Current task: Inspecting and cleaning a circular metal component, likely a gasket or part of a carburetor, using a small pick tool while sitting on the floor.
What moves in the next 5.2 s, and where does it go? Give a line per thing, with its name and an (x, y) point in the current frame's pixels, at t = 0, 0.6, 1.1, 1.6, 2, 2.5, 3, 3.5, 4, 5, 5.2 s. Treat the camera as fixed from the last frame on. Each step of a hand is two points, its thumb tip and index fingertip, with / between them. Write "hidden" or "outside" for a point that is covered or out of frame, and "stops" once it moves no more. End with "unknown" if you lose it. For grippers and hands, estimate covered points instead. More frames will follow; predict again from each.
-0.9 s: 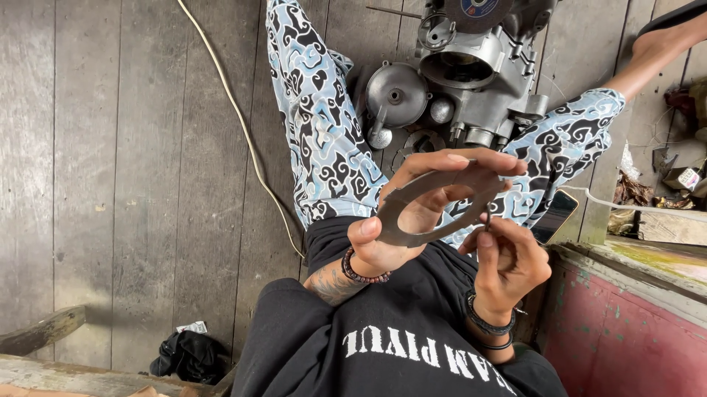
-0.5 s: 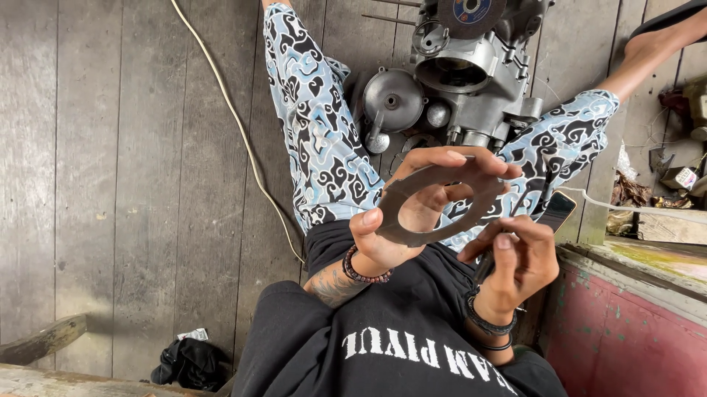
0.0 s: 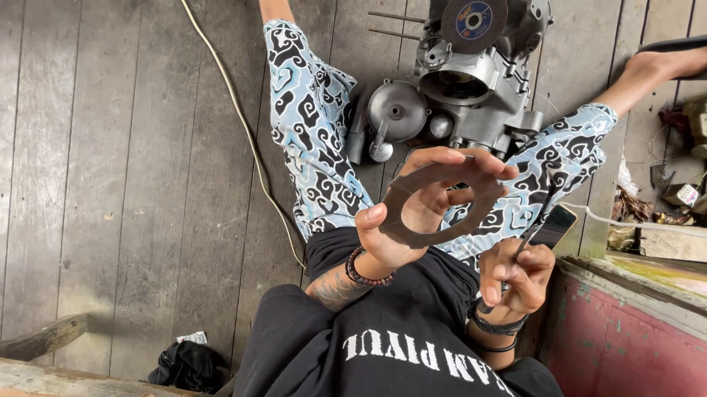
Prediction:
flat metal ring plate: (440, 203) (450, 213) (446, 214) (460, 218) (463, 216) (467, 213) (460, 206) (463, 208) (469, 219) (483, 229) (481, 234)
small screwdriver with translucent handle: (511, 261) (519, 285) (506, 281) (540, 291) (546, 283) (542, 278) (545, 264) (549, 274) (551, 280) (545, 286) (547, 289)
left hand: (385, 212)/(457, 163) (396, 224)/(466, 178) (389, 229)/(457, 181) (403, 230)/(475, 184) (407, 230)/(474, 185) (415, 229)/(481, 180) (412, 223)/(474, 173) (410, 229)/(477, 179) (413, 235)/(489, 191) (435, 245)/(525, 191) (441, 260)/(527, 198)
right hand: (510, 269)/(528, 252) (514, 291)/(490, 249) (485, 256)/(501, 256) (519, 270)/(533, 267) (531, 268)/(545, 256) (531, 258)/(532, 247) (531, 240)/(531, 238) (538, 247)/(536, 246) (552, 254)/(545, 249) (542, 264)/(533, 253) (544, 265)/(535, 256)

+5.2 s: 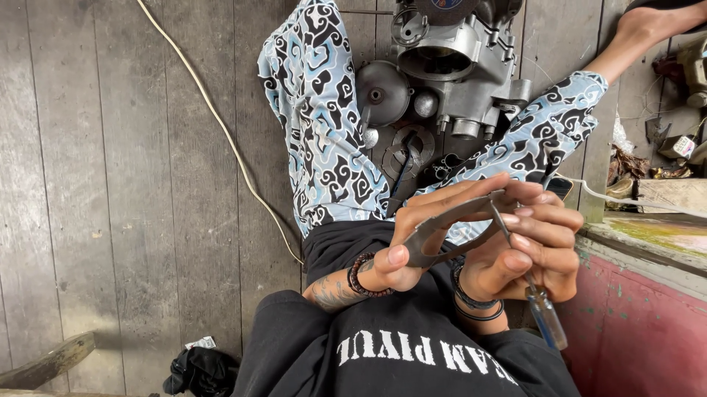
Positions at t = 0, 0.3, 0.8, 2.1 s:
flat metal ring plate: (456, 229) (457, 233) (451, 228) (457, 249)
small screwdriver with translucent handle: (529, 280) (534, 280) (518, 280) (525, 301)
left hand: (417, 262)/(502, 187) (425, 267)/(504, 195) (409, 258)/(499, 185) (408, 283)/(503, 210)
right hand: (523, 257)/(516, 246) (528, 259)/(520, 247) (513, 255)/(507, 246) (517, 289)/(513, 269)

